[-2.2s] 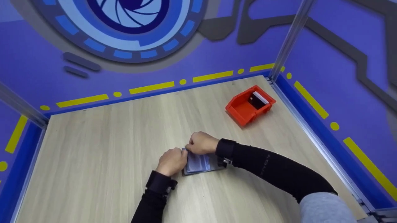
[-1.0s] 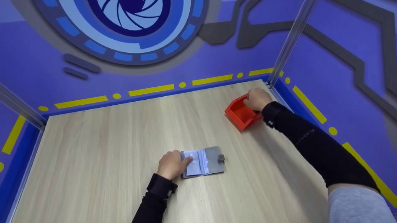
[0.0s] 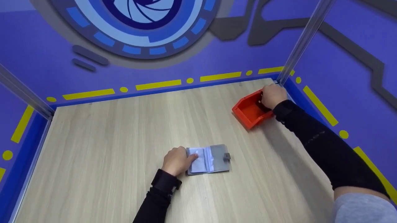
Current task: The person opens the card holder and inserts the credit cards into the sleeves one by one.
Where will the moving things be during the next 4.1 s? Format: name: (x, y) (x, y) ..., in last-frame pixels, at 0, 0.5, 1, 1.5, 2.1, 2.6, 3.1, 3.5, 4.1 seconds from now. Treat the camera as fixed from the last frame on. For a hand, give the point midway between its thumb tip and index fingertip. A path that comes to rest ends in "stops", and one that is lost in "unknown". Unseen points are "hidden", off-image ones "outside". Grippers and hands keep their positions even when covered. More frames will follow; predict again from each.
black credit card: (263, 104) (235, 117) (216, 157) (211, 158) (204, 161) (198, 161) stops
right hand: (266, 99) (241, 118) (223, 153) (217, 155) (213, 158) (207, 160) (212, 154) (225, 148) (227, 149)

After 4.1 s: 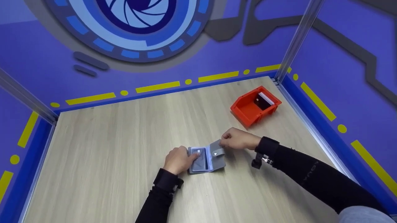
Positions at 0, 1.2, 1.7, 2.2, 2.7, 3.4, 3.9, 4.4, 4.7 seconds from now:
gray card holder: (208, 159) (205, 157) (205, 159) (204, 159) (204, 159) (214, 144) (202, 149) (204, 151) (205, 151)
right hand: (226, 147) (208, 150) (207, 155) (208, 155) (210, 155) (216, 141) (206, 148) (209, 155) (210, 157)

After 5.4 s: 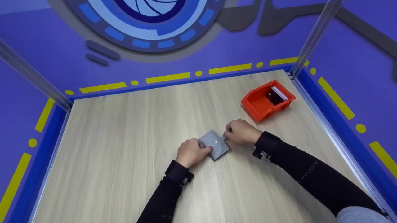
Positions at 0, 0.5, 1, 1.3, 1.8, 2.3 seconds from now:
right hand: (229, 138) (220, 144) (221, 146) (219, 146) (218, 143) (218, 148)

